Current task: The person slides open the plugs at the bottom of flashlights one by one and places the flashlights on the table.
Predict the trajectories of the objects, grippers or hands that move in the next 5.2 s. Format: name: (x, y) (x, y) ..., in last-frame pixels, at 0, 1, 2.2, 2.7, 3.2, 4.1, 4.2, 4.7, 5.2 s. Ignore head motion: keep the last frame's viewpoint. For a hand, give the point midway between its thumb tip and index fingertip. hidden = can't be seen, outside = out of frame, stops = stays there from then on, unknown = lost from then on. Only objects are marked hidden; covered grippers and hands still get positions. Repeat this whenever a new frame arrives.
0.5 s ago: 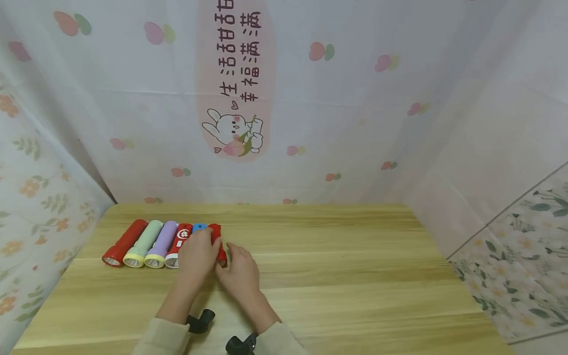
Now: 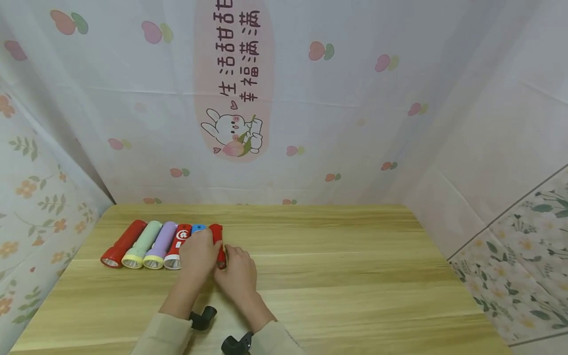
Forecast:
small plain red flashlight: (219, 246) (222, 241) (232, 239) (238, 239) (251, 246) (257, 247) (256, 247) (256, 248) (259, 251)
left hand: (216, 245) (219, 242) (232, 228) (238, 224) (253, 232) (261, 231) (260, 230) (259, 231) (263, 236)
right hand: (224, 259) (223, 251) (234, 252) (242, 251) (251, 252) (255, 253) stops

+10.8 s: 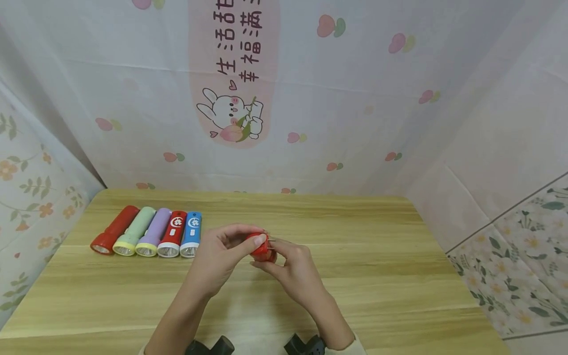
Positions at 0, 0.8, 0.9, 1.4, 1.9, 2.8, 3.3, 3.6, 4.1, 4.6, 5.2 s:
small plain red flashlight: (262, 248) (261, 247) (261, 247) (261, 247) (260, 246) (255, 254) (256, 255) (253, 256) (253, 257) (254, 261) (251, 268)
left hand: (267, 237) (267, 236) (267, 237) (268, 235) (267, 232) (263, 227) (259, 231) (256, 233) (254, 233) (257, 240) (254, 250)
right hand: (255, 257) (256, 255) (256, 254) (256, 255) (254, 257) (252, 258) (252, 257) (252, 261) (252, 270) (255, 277) (254, 284)

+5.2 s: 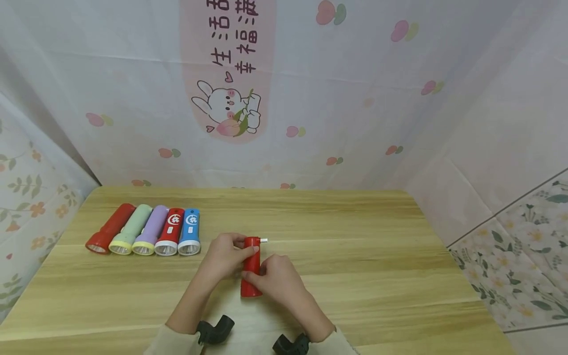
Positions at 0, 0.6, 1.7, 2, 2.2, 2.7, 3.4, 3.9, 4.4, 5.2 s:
blue flashlight with white rim: (190, 232) (190, 232) (190, 232) (190, 232) (190, 232) (190, 232) (190, 232) (192, 231) (197, 230) (201, 230)
left hand: (254, 247) (254, 250) (252, 259) (237, 252) (228, 251) (198, 229) (192, 221) (193, 217) (200, 219) (199, 219)
right hand: (254, 282) (253, 283) (254, 283) (253, 284) (255, 283) (251, 271) (207, 248) (201, 243) (190, 249) (198, 248)

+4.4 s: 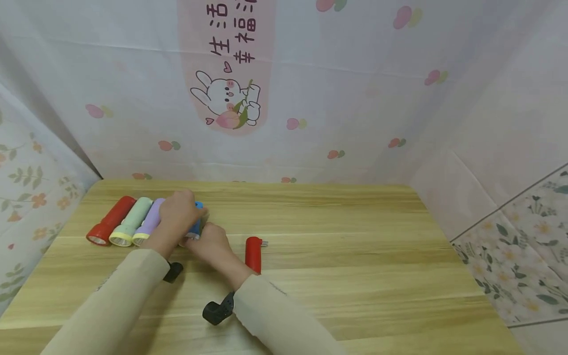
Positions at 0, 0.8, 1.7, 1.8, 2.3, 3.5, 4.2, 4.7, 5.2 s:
blue flashlight with white rim: (196, 223) (201, 223) (210, 213) (213, 217) (234, 236) (255, 231) (250, 236) (255, 232) (260, 232)
left hand: (200, 212) (199, 212) (213, 198) (217, 196) (239, 210) (256, 204) stops
right hand: (190, 242) (198, 241) (208, 229) (214, 232) (239, 246) (249, 242) (247, 251) (249, 246) (253, 243)

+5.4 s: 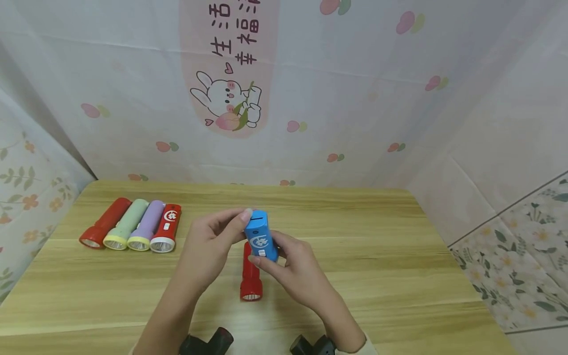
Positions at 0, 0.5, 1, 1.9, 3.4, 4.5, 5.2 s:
blue flashlight with white rim: (260, 238) (261, 239) (259, 241) (264, 242) (268, 248) (262, 249) (261, 251)
left hand: (256, 213) (256, 218) (256, 222) (259, 225) (265, 231) stops
right hand: (253, 248) (256, 246) (252, 250) (257, 249) (259, 258) (254, 256) (255, 260)

